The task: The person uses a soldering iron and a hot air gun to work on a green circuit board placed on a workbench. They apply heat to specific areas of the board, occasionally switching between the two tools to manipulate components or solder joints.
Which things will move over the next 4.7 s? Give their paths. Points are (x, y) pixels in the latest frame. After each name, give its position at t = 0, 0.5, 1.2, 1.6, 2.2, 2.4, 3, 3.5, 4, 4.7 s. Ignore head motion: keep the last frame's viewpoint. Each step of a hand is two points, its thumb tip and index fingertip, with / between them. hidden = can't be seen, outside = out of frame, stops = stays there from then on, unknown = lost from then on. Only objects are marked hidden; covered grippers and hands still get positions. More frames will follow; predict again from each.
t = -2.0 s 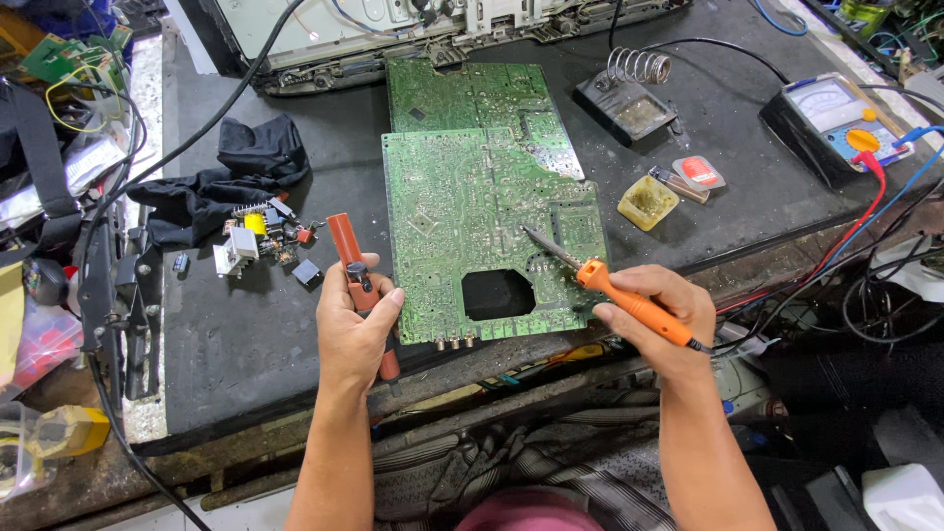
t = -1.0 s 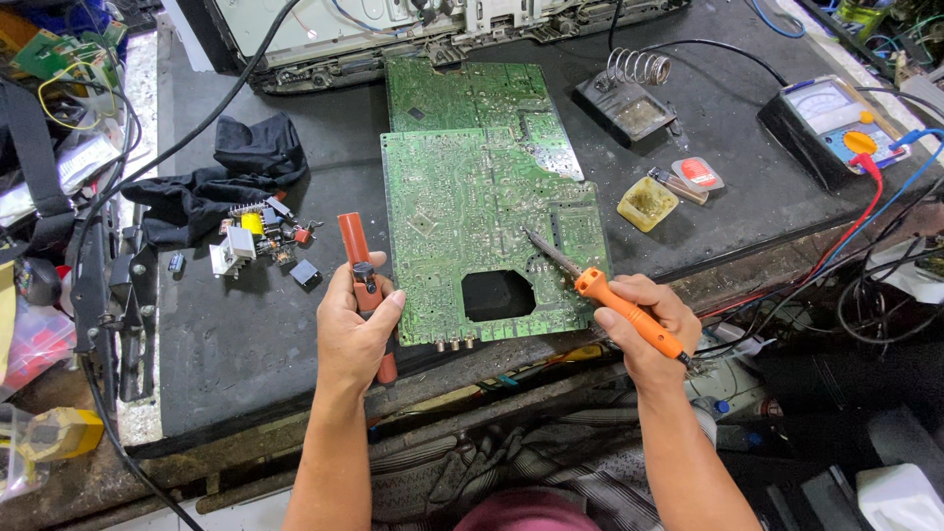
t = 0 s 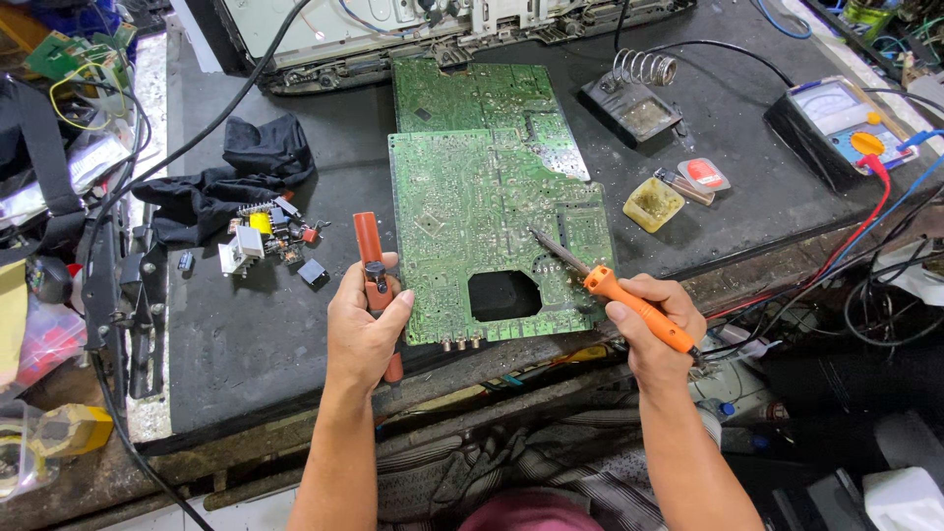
orange soldering iron: (614, 291) (614, 288) (615, 288) (615, 290) (611, 294) (611, 294) (612, 293) (657, 300) (627, 290) (620, 281)
red and black desoldering pump: (378, 292) (379, 292) (379, 293) (368, 297) (470, 172) (484, 151) (500, 152) (540, 168) (466, 306) (376, 275)
left hand: (408, 296)/(394, 262) (409, 296)/(395, 262) (407, 294)/(394, 259) (395, 296)/(381, 263) (497, 176)/(490, 135) (506, 153)/(500, 122) (525, 156)/(520, 126) (567, 187)/(573, 170) (417, 272)/(483, 311) (413, 257)/(393, 229)
right hand: (618, 303)/(632, 287) (611, 303)/(629, 283) (611, 305)/(629, 286) (609, 305)/(626, 284) (595, 309)/(616, 282) (595, 307)/(614, 280) (597, 306)/(615, 281) (647, 312)/(670, 295) (620, 299)/(640, 282) (623, 285)/(636, 271)

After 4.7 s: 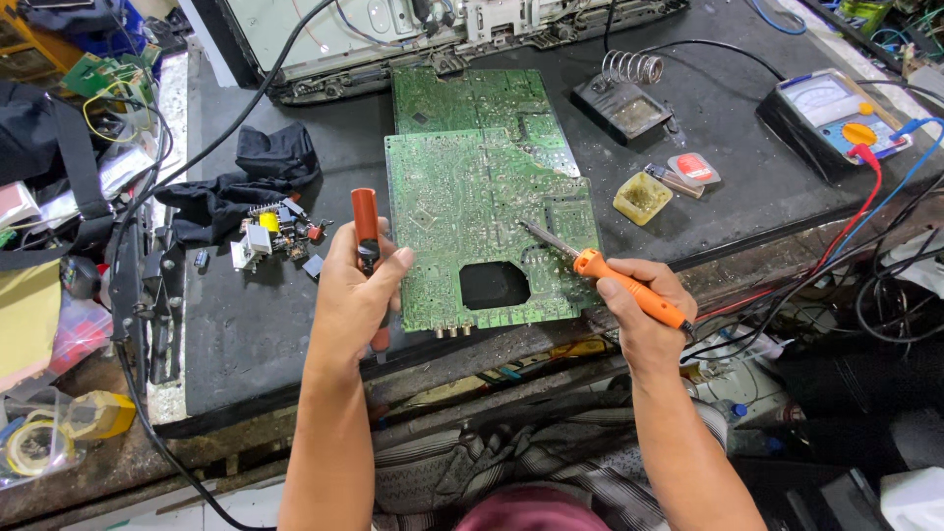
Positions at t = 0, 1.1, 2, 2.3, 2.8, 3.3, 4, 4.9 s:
orange soldering iron: (605, 273) (598, 282) (601, 279) (596, 284) stops
red and black desoldering pump: (370, 268) (382, 287) (383, 288) (385, 289) (384, 290) (370, 289) (462, 157) (516, 165)
left hand: (403, 251)/(386, 227) (404, 284)/(397, 254) (403, 284)/(395, 253) (403, 285)/(396, 254) (404, 285)/(398, 253) (393, 285)/(385, 254) (482, 156)/(478, 127) (537, 169)/(540, 157)
right hand: (608, 276)/(621, 263) (588, 290)/(603, 278) (604, 287)/(617, 282) (589, 292)/(604, 283) (578, 305)/(597, 290) (576, 305)/(595, 289) stops

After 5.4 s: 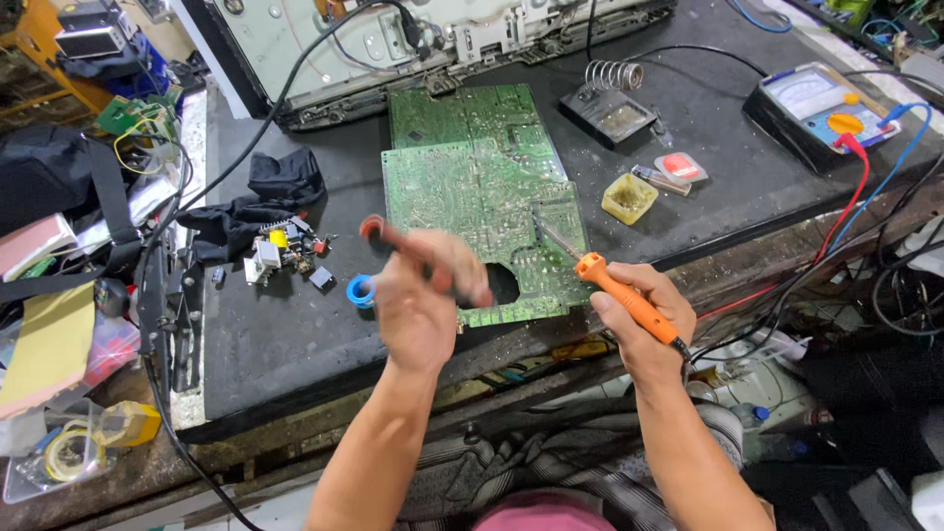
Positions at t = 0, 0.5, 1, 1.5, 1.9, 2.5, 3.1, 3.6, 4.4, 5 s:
orange soldering iron: (608, 282) (613, 275) (607, 272) (587, 287) (586, 292) (586, 294) (587, 292) (589, 289) (586, 294) (612, 288)
red and black desoldering pump: (428, 263) (384, 308) (385, 308) (381, 310) (382, 313) (345, 302) (318, 284) (309, 312) stops
blue solder wire spool: (360, 292) (360, 292) (360, 292) (360, 292) (360, 292) (360, 292) (360, 292) (416, 308) (532, 341) (521, 319)
left hand: (398, 266)/(443, 287) (364, 286)/(398, 283) (414, 311)/(403, 275) (410, 315)/(398, 269) (409, 315)/(397, 269) (358, 313)/(336, 259) (341, 299)/(323, 266) (389, 290)/(374, 271) (524, 299)/(542, 318) (544, 318)/(553, 313)
right hand: (596, 292)/(617, 270) (612, 281)/(631, 265) (603, 282)/(622, 260) (573, 307)/(592, 285) (575, 308)/(596, 287) (570, 310)/(595, 292) (572, 307)/(595, 287) (580, 298)/(600, 280) (560, 331)/(589, 293) (595, 298)/(628, 289)

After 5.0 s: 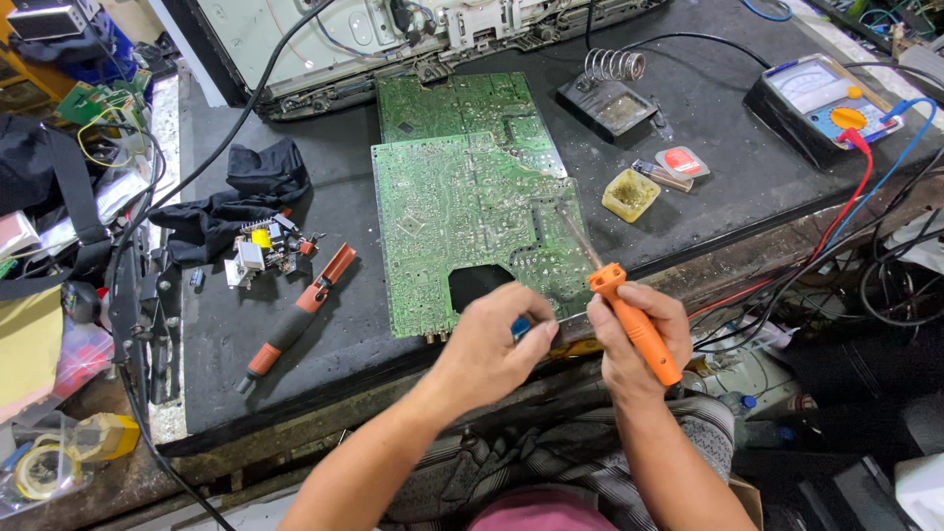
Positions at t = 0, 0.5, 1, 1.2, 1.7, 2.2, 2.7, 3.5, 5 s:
orange soldering iron: (614, 291) (625, 275) (617, 269) (614, 268) (611, 272) stops
blue solder wire spool: (521, 326) (460, 196) (465, 220) stops
left hand: (545, 324)/(554, 320) (480, 205)/(472, 206) (488, 221)/(471, 226) stops
right hand: (596, 301)/(630, 292) (626, 287)/(640, 269) (620, 282)/(636, 268) (618, 282)/(634, 267) (620, 284)/(637, 267) (619, 287)/(638, 270) (613, 291)/(637, 272) stops

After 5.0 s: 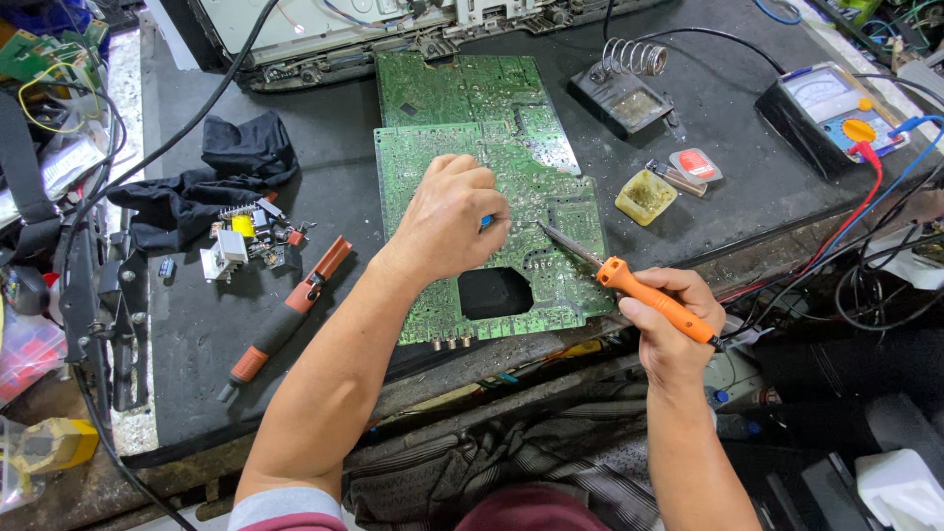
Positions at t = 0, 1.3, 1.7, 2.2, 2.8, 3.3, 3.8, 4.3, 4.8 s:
orange soldering iron: (627, 283) (618, 297) (614, 299) (611, 303) (618, 294) (626, 283) stops
right hand: (630, 301)/(653, 280) (608, 313)/(636, 292) (602, 312)/(628, 293) (596, 314)/(625, 298) (610, 313)/(637, 292) (626, 302)/(650, 282) (626, 304)/(650, 284) (631, 301)/(654, 281) (633, 300)/(654, 281)

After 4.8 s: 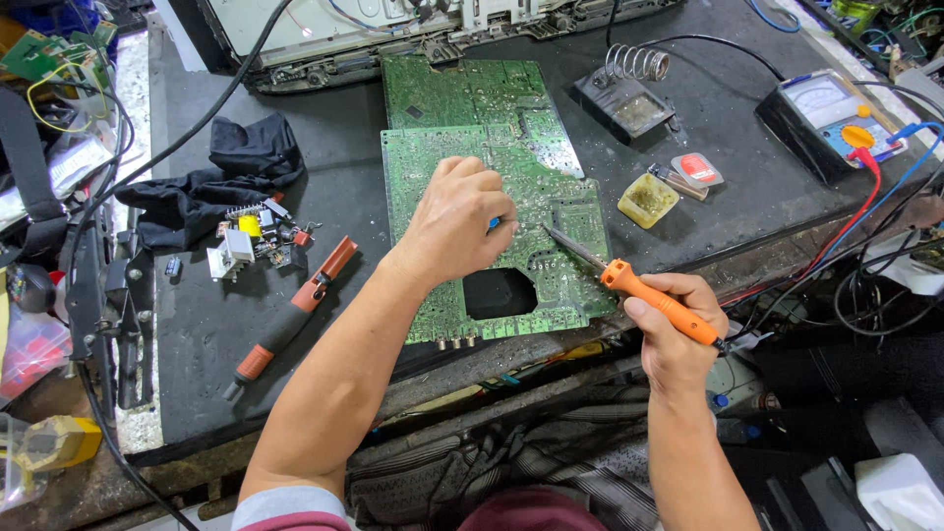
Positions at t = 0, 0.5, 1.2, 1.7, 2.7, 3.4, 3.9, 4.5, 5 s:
orange soldering iron: (631, 285) (631, 285) (621, 295) (618, 299) (652, 228) (651, 248) (642, 262) stops
right hand: (635, 302)/(656, 283) (636, 302)/(655, 283) (611, 306)/(637, 293) (605, 309)/(631, 297) (657, 245)/(664, 214) (657, 263)/(665, 237) (645, 278)/(659, 259) (652, 285)/(666, 260) (647, 287)/(665, 259)

